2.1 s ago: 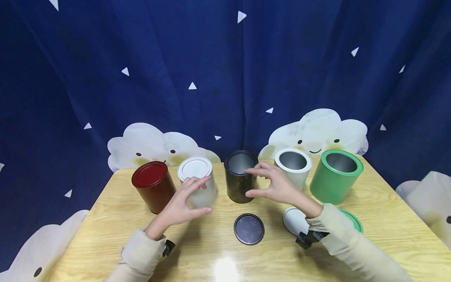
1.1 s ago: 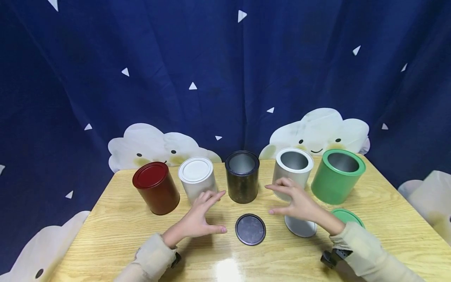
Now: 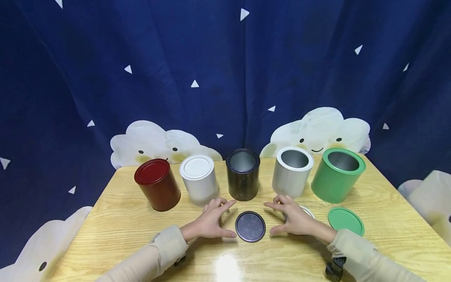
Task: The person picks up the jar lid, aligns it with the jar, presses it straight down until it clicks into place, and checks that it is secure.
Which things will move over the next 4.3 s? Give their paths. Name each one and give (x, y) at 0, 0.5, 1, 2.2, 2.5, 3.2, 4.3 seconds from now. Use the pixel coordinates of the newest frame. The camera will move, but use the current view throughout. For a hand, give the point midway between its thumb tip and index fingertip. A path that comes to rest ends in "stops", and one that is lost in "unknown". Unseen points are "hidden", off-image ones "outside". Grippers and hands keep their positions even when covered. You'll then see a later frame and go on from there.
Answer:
black round jar lid: (250, 226) (250, 226) (250, 226) (250, 224) (250, 223) (250, 218) (250, 205)
left hand: (238, 217) (240, 224) (242, 225) (243, 223) (244, 221) (244, 217) (242, 205)
right hand: (269, 217) (265, 223) (262, 224) (259, 222) (260, 221) (262, 216) (263, 205)

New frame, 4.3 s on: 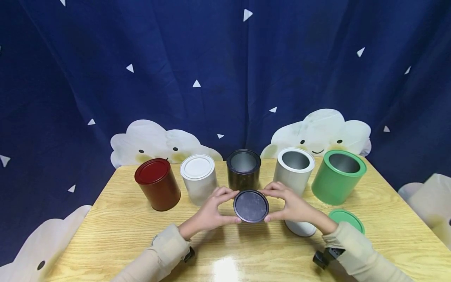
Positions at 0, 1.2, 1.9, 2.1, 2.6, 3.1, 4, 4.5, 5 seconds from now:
black round jar lid: (251, 206) (248, 184) (246, 171) (245, 167) (245, 160) stops
left hand: (242, 206) (240, 184) (237, 171) (237, 168) (237, 160) stops
right hand: (263, 206) (261, 183) (258, 171) (258, 167) (256, 161) stops

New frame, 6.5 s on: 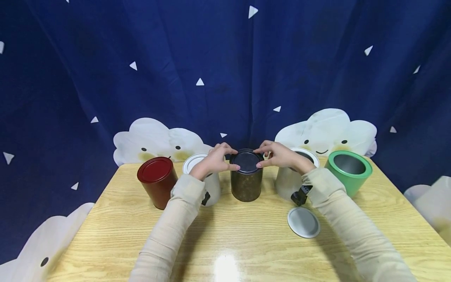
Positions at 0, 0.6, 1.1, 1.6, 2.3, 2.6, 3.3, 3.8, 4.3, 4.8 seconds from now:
left hand: (240, 160) (243, 161) (243, 160) (241, 158) (244, 168) (246, 172) (262, 182) (274, 190) (288, 203) (294, 209)
right hand: (257, 159) (256, 160) (257, 160) (262, 158) (277, 167) (285, 172) (303, 182) (314, 191) (314, 203) (315, 211)

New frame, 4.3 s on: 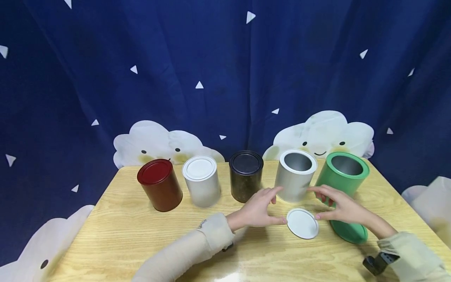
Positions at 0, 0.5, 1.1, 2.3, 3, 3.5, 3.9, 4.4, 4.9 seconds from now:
white round jar lid: (302, 223) (302, 223) (302, 223) (303, 223) (305, 217) (309, 208) (309, 203) (309, 193) (307, 184)
left hand: (287, 204) (293, 210) (293, 219) (296, 223) (299, 216) (301, 207) (300, 203) (301, 193) (299, 183)
right hand: (313, 203) (313, 212) (311, 219) (310, 222) (314, 218) (317, 209) (317, 205) (318, 195) (317, 186)

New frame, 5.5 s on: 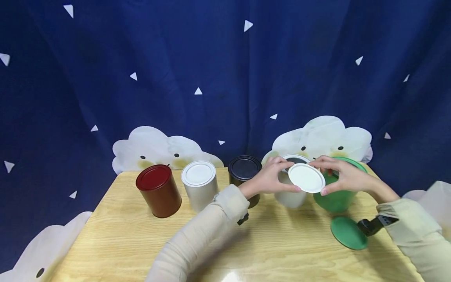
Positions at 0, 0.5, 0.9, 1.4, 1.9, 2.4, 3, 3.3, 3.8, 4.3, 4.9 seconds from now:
white round jar lid: (307, 178) (304, 172) (302, 167) (298, 163) stops
left hand: (298, 177) (298, 172) (296, 168) (291, 163) (291, 163) (291, 164) (291, 165) (290, 166) (290, 167) (289, 168) (295, 161)
right hand: (315, 179) (313, 174) (311, 168) (306, 162) (305, 163) (306, 164) (306, 164) (306, 165) (307, 166) (308, 166) (313, 165)

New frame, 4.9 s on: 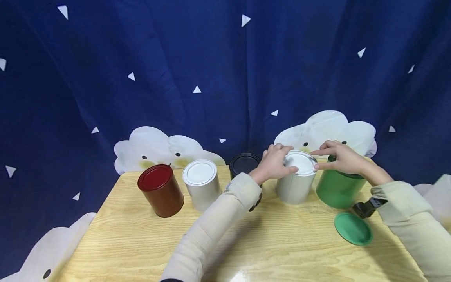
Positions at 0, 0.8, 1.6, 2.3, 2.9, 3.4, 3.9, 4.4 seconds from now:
left hand: (297, 159) (315, 179) (331, 200) (342, 220) (340, 223) (340, 225) (342, 229) (343, 229)
right hand: (315, 162) (343, 177) (374, 203) (373, 222) (368, 229) (366, 231) (363, 231) (360, 230)

